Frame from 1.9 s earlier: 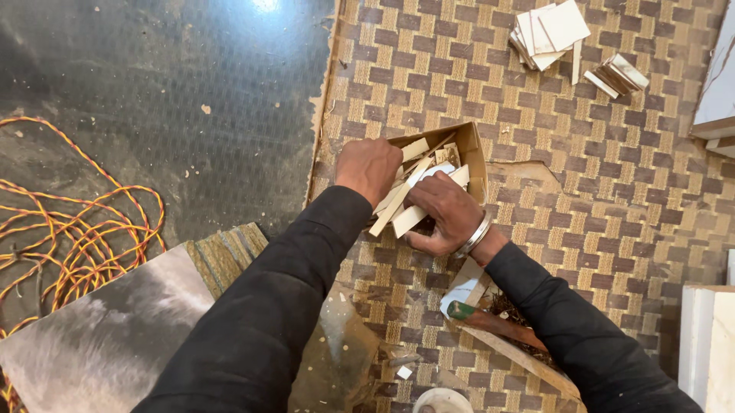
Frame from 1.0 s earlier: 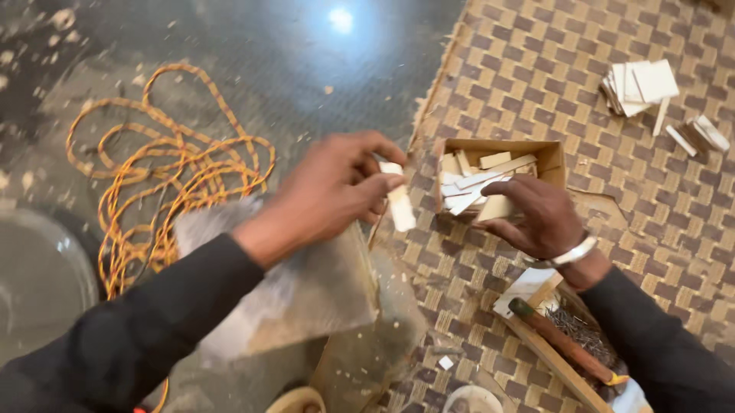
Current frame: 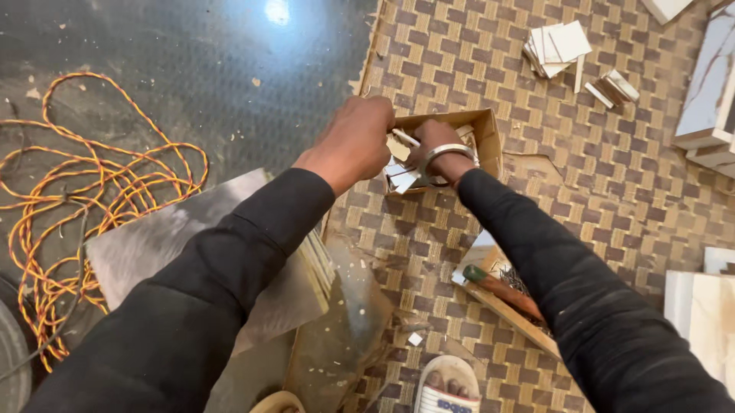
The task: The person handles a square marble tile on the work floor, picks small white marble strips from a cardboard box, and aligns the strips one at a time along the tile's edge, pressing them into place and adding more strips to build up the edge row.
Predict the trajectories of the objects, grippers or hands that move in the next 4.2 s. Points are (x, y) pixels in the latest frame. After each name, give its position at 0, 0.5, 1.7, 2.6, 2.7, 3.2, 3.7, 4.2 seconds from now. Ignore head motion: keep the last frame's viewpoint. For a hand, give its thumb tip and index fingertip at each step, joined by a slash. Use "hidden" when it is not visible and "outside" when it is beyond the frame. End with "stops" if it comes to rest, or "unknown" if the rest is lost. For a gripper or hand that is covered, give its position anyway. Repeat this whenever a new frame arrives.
wide white marble strip: (407, 139) (433, 137) (369, 182) (407, 185) (415, 184) (430, 179) (460, 195) (577, 188)
small white marble piece: (321, 182) (331, 158) (304, 206) (331, 209) (340, 208) (369, 204) (398, 208) (560, 137)
small white marble piece: hidden hidden (313, 205) (340, 216) (349, 216) (373, 213) hidden hidden
left hand: (376, 138)/(386, 125) (310, 148)/(311, 145) (266, 244)/(278, 214) (313, 243)/(304, 204) (323, 250)/(309, 196) (345, 233)/(346, 203) (372, 214)/(385, 198) (406, 219)/(407, 191)
right hand: (399, 156)/(415, 145) (406, 167)/(410, 143) (314, 199)/(323, 181) (356, 215)/(353, 186) (366, 207)/(359, 188) (387, 212)/(380, 194) (420, 205)/(418, 209) (576, 155)/(574, 156)

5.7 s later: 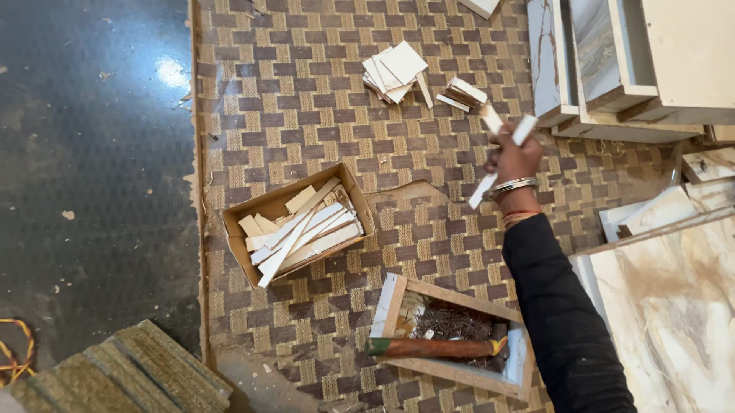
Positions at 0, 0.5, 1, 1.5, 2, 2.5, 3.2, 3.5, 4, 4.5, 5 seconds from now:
long white marble strip: (296, 233) (296, 233) (296, 233) (296, 233) (293, 236) (312, 231) (316, 230) (310, 228) (218, 275) outside outside
wide white marble strip: (503, 161) (320, 290) (302, 344) (369, 243) (307, 205) (339, 220) (333, 228) (340, 222) (289, 272) (197, 395) (220, 394)
small white marble piece: (491, 119) (261, 310) (245, 354) (234, 311) (224, 276) hidden hidden hidden outside outside outside
right hand: (502, 129)/(501, 123) (286, 311)/(278, 301) (272, 360)/(253, 338) (335, 226)/(334, 222) (310, 214)/(297, 205) (354, 229)/(347, 216) (347, 237)/(327, 214) (346, 223)/(327, 216) (257, 285)/(266, 281) outside/(165, 382) outside/(194, 390)

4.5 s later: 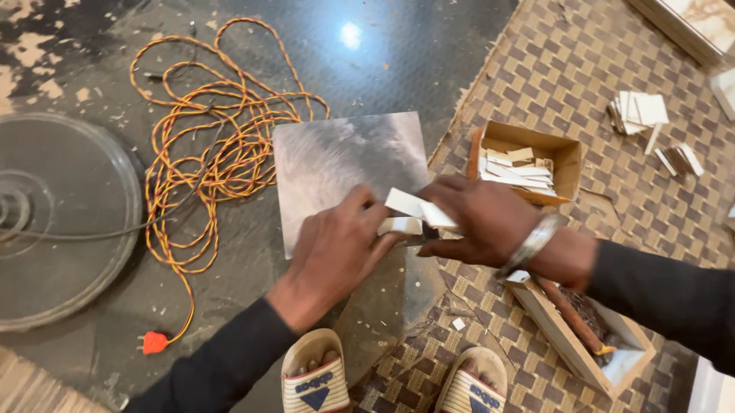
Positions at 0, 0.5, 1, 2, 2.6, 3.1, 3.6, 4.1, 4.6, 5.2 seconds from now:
square grey marble tile: (350, 172) (350, 172) (350, 172) (350, 172) (350, 172) (350, 172) (350, 172) (350, 172) (356, 182) (356, 191)
long white marble strip: (407, 204) (421, 210) (431, 206) (383, 245) (364, 240) (366, 241) (365, 240) (339, 234) (416, 274) (372, 234)
wide white marble strip: (439, 216) (450, 226) (465, 222) (475, 237) (445, 228) (462, 232) (461, 228) (477, 181) (444, 113) (482, 170)
small white marble piece: (393, 226) (403, 235) (329, 247) (320, 243) (300, 247) hidden hidden hidden (361, 274) (337, 225)
small white marble piece: (411, 226) (422, 232) (417, 231) (409, 226) hidden hidden (416, 243) (431, 194) (406, 128) (443, 179)
left hand: (400, 237)/(391, 213) (403, 249)/(400, 219) (330, 257)/(335, 216) (305, 261)/(306, 243) (315, 264)/(301, 228) (307, 264)/(298, 233) (303, 261)/(297, 235) (280, 273)/(269, 254) (349, 290)/(340, 267) (315, 244)/(315, 235)
right hand: (428, 253)/(420, 196) (427, 250)/(433, 213) (434, 236)/(435, 201) (429, 262)/(427, 228) (420, 244)/(418, 208) (436, 248)/(434, 216) (434, 246)/(432, 218) (446, 209)/(455, 191) (416, 150)/(429, 133) (455, 195)/(461, 178)

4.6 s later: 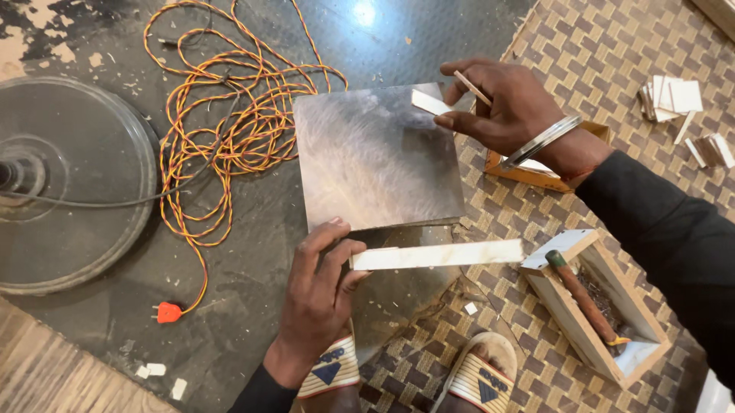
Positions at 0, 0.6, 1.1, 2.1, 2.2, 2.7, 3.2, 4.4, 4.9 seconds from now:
long white marble strip: (436, 255) (393, 213) (389, 155) (390, 206) (394, 203) (392, 220) (386, 214) (388, 219) (388, 222)
wide white marble strip: (472, 88) (509, 151) (527, 171) (479, 217) (485, 212) (491, 212) (483, 215) (486, 216) (480, 226)
small white marble piece: (379, 252) (356, 201) (337, 157) hidden hidden (337, 214) hidden hidden hidden
small white marble piece: (431, 103) (466, 158) (477, 164) (438, 218) (440, 219) (441, 228) (434, 226) (432, 231) (433, 232)
left hand: (366, 268)/(358, 245) (333, 221)/(334, 211) (316, 154)/(309, 142) (309, 220)/(316, 204) (310, 222)/(321, 206) (309, 230)/(327, 212) (330, 228)/(320, 191) (325, 234)/(317, 201) (321, 233)/(322, 203)
right hand: (440, 127)/(454, 110) (478, 176)/(486, 159) (483, 187)/(485, 189) (453, 237)/(462, 206) (454, 241)/(467, 211) (452, 242)/(452, 197) (449, 236)/(457, 202) (454, 237)/(462, 212) (453, 239)/(461, 212)

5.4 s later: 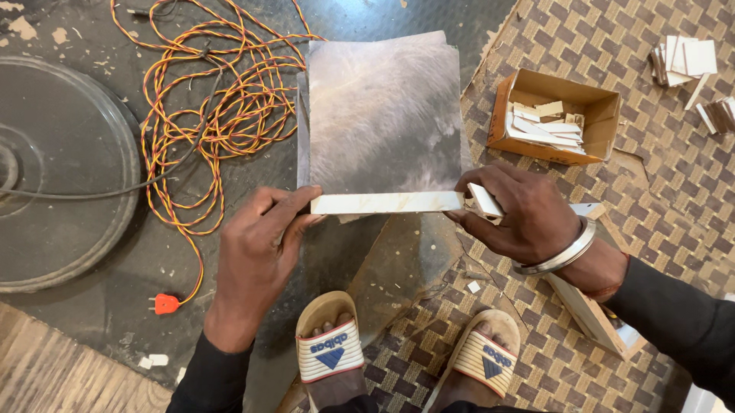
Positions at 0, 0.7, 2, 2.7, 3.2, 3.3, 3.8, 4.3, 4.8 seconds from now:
square grey marble tile: (385, 123) (385, 123) (385, 123) (385, 123) (385, 123) (385, 123) (385, 119) (386, 115) (392, 107)
long white marble strip: (387, 203) (388, 201) (385, 204) (386, 203) (388, 205) (388, 206) (391, 199) (397, 192) (410, 176)
wide white marble strip: (485, 201) (489, 197) (469, 247) (496, 222) (487, 214) (485, 215) (486, 209) (491, 196) (500, 174)
left hand: (314, 218)/(313, 187) (317, 217)/(313, 186) (322, 231)/(303, 197) (324, 225)/(313, 183) (317, 220)/(315, 190) (317, 220)/(316, 190) (317, 214)/(318, 183) (326, 212)/(325, 181) (333, 197)/(327, 171)
right hand: (454, 219)/(464, 191) (453, 215)/(466, 187) (441, 235)/(461, 195) (452, 224)/(462, 184) (451, 215)/(459, 188) (451, 213)/(460, 188) (450, 205)/(462, 179) (455, 195)/(466, 169) (471, 181)/(478, 156)

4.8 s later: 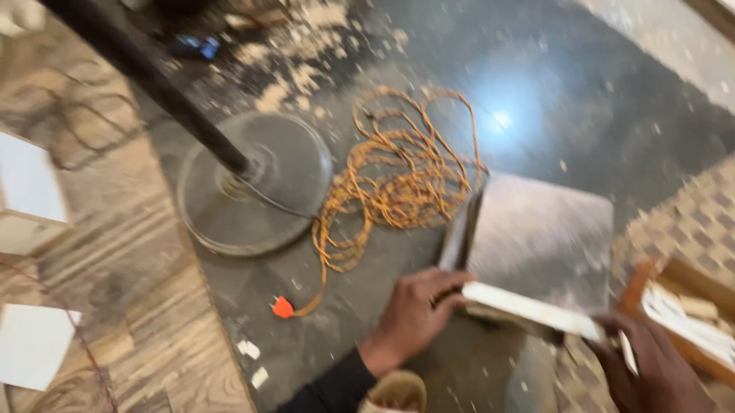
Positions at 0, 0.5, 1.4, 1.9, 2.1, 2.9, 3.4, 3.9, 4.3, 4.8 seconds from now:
long white marble strip: (533, 310) (535, 307) (536, 309) (533, 309) (533, 309) (529, 310) (524, 312) (525, 315) (521, 316) (518, 316)
wide white marble strip: (628, 353) (627, 348) (631, 353) (625, 352) (625, 353) (615, 352) (618, 358) (620, 360) (619, 362) (604, 358)
left hand: (466, 296)/(471, 273) (468, 298)/(473, 274) (469, 299)/(473, 274) (468, 297)/(472, 273) (467, 298)/(472, 274) (465, 297)/(469, 275) (458, 302)/(464, 279) (461, 305)/(467, 280) stops

